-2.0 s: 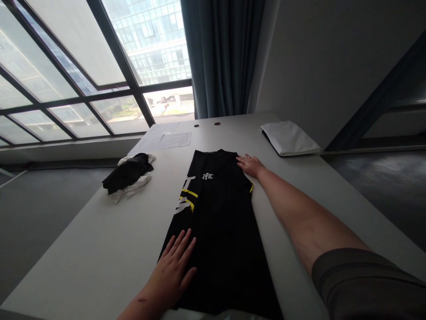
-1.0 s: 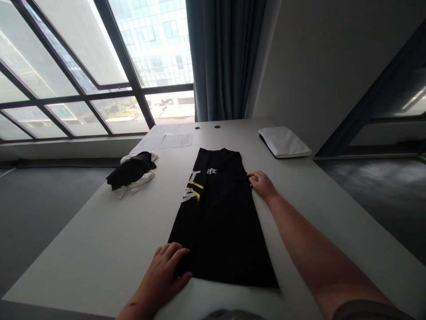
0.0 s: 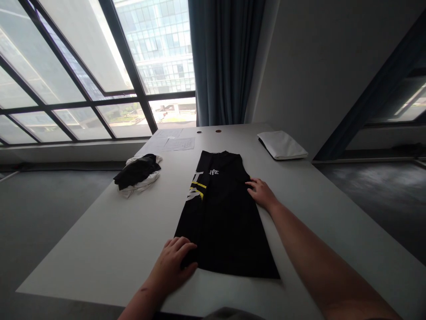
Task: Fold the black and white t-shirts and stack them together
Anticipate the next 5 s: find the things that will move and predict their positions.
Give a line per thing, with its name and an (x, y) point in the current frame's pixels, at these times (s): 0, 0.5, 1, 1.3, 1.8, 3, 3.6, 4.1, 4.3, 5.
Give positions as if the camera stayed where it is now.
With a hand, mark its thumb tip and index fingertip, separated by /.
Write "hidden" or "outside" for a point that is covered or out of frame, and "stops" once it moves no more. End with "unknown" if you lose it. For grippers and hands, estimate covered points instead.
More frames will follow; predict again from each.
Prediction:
black t-shirt with white and yellow print: (224, 208) (223, 206) (223, 211) (216, 207) (218, 205) (221, 206) (222, 202) (210, 201) (210, 202) (214, 201)
left hand: (191, 261)/(196, 248) (189, 255)/(194, 248) (187, 253)/(193, 249) (188, 258)/(193, 255) (196, 251)/(199, 251) (261, 259)/(268, 253) (268, 253)/(266, 248) (218, 243)/(221, 245) (212, 254)/(209, 246) (210, 240)/(213, 217)
right hand: (248, 188)/(245, 183) (249, 189)/(245, 183) (216, 177)/(213, 174) (205, 165)/(205, 161) (206, 162)/(207, 157) (248, 165)/(243, 163) (240, 157)/(237, 157) (217, 147)/(218, 151) (212, 159)/(214, 155) (214, 156)/(216, 152)

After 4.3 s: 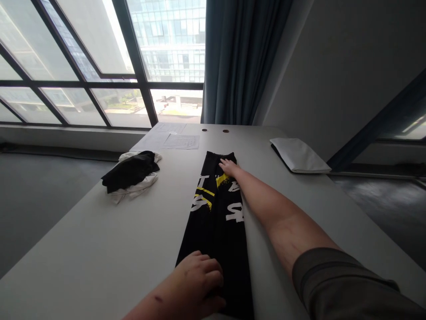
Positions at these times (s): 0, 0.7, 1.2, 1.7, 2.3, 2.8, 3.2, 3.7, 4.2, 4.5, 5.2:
black t-shirt with white and yellow print: (217, 219) (220, 216) (217, 213) (218, 215) (220, 221) (220, 222) (221, 222) (230, 231) (225, 213) stops
left hand: (223, 303)/(219, 289) (217, 273)/(222, 243) (219, 270)/(224, 242) (221, 271)/(221, 240) (172, 280)/(192, 271) (181, 276)/(193, 263) (184, 269)/(196, 257) (190, 269)/(198, 258) (200, 223)/(196, 221) (196, 221)/(196, 214) (210, 245)/(212, 227)
right hand: (219, 163)/(220, 159) (221, 159)/(223, 155) (228, 182)/(225, 172) (234, 293)/(222, 259) (261, 282)/(241, 271) (258, 284)/(242, 278) (260, 286)/(243, 278) (273, 272)/(261, 271) (251, 227)/(250, 222) (253, 227)/(252, 224) (240, 241)/(240, 221)

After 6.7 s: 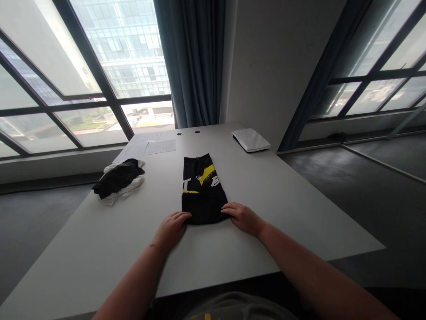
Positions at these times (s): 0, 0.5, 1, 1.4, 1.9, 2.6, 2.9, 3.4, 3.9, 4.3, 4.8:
black t-shirt with white and yellow print: (202, 189) (206, 207) (207, 208) (209, 213) (210, 217) (211, 215) (211, 219) stops
left hand: (182, 224)/(192, 216) (186, 255)/(196, 248) (209, 248)/(204, 222) (190, 215)/(195, 200) (192, 174)/(190, 169) (184, 188)/(184, 184) (185, 202)/(191, 200) (199, 193)/(195, 183) (182, 188)/(186, 182) (184, 186)/(186, 183) (201, 203)/(206, 192)
right hand: (232, 217)/(220, 214) (242, 245)/(231, 241) (219, 242)/(215, 218) (221, 207)/(216, 196) (210, 170)/(209, 167) (219, 181)/(218, 178) (225, 191)/(218, 192) (212, 191)/(213, 180) (219, 186)/(217, 180) (219, 186)/(216, 179) (213, 197)/(208, 186)

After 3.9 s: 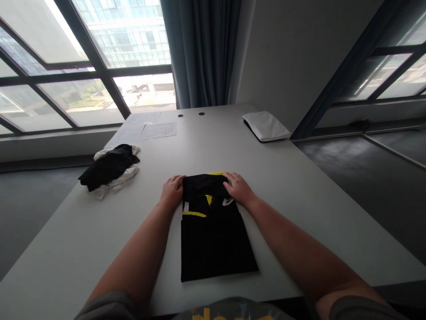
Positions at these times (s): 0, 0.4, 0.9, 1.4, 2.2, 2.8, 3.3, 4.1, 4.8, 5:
black t-shirt with white and yellow print: (214, 223) (215, 224) (214, 223) (214, 225) (211, 226) (210, 202) (209, 206) stops
left hand: (182, 183)/(186, 176) (184, 181)/(187, 177) (203, 203)/(209, 190) (181, 238)/(186, 216) (181, 255)/(191, 251) (186, 190)/(183, 192) (204, 193)/(204, 183) (194, 198)/(197, 189) (191, 192)/(193, 183) (185, 194)/(189, 188)
right hand: (224, 183)/(222, 175) (224, 182)/(222, 174) (217, 195)/(212, 181) (240, 235)/(229, 225) (248, 247)/(243, 244) (227, 184)/(228, 184) (209, 195)/(210, 183) (225, 192)/(227, 180) (227, 188)/(227, 183) (228, 189)/(228, 184)

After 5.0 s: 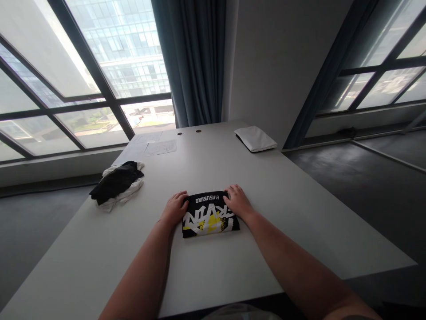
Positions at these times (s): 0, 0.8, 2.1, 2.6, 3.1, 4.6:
black t-shirt with white and yellow print: (210, 214) (210, 226) (232, 131) (245, 134) (253, 136) (254, 138)
left hand: (186, 202)/(189, 197) (210, 202)/(207, 206) (209, 192)/(207, 183) (207, 189)/(205, 180) (207, 189)/(205, 180) (130, 186)/(129, 187)
right hand: (225, 196)/(225, 192) (222, 197)/(221, 187) (233, 126)/(228, 119) unknown

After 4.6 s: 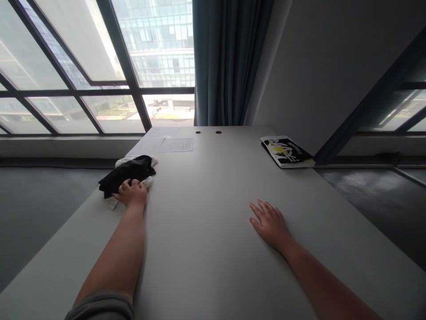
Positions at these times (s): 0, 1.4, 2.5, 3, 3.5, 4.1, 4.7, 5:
plain black t-shirt: (126, 175) (216, 212) (217, 218) (228, 217) (233, 220) (228, 245) (228, 255) (229, 257)
left hand: (140, 184)/(139, 184) (241, 266)/(250, 257) (206, 218)/(208, 216) (209, 221)/(210, 204) (207, 218)/(207, 216) (204, 214)/(207, 208) (205, 220)/(206, 211) (210, 221)/(212, 208)
right hand: (253, 218)/(250, 205) (257, 215)/(249, 210) (248, 222)/(237, 212) (271, 208)/(267, 206) (296, 209)/(289, 203) (243, 234)/(237, 228) (254, 218)/(254, 215) (248, 220)/(245, 208)

